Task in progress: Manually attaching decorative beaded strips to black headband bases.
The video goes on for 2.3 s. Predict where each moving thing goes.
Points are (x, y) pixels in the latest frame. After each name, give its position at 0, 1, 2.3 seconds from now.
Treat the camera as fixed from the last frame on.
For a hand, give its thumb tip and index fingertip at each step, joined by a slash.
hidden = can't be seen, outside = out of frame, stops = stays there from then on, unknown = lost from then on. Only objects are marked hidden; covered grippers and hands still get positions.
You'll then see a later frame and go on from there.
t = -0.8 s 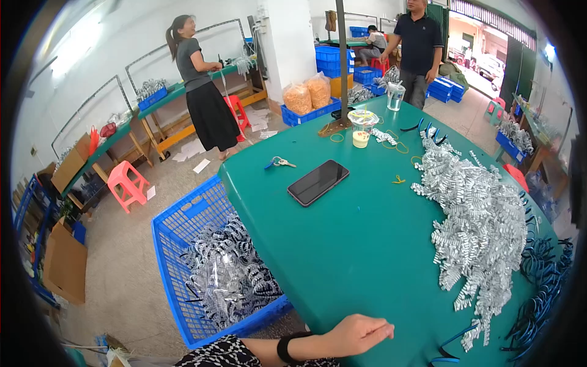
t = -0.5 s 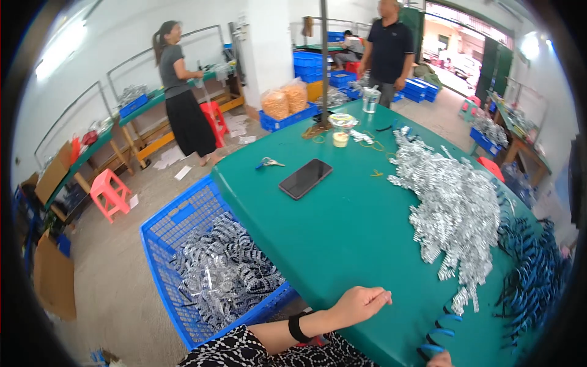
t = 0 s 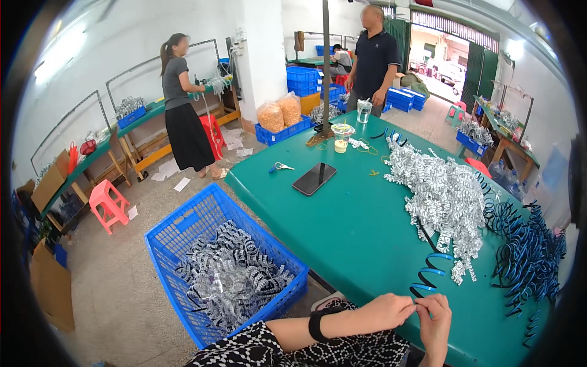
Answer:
black and blue spiral strip: (431, 269) (420, 280) (430, 283)
left hand: (412, 308)/(406, 311) (403, 311)/(398, 319) (418, 311)/(416, 318)
right hand: (417, 309)/(419, 303) (406, 316)/(408, 315) (424, 316)/(422, 312)

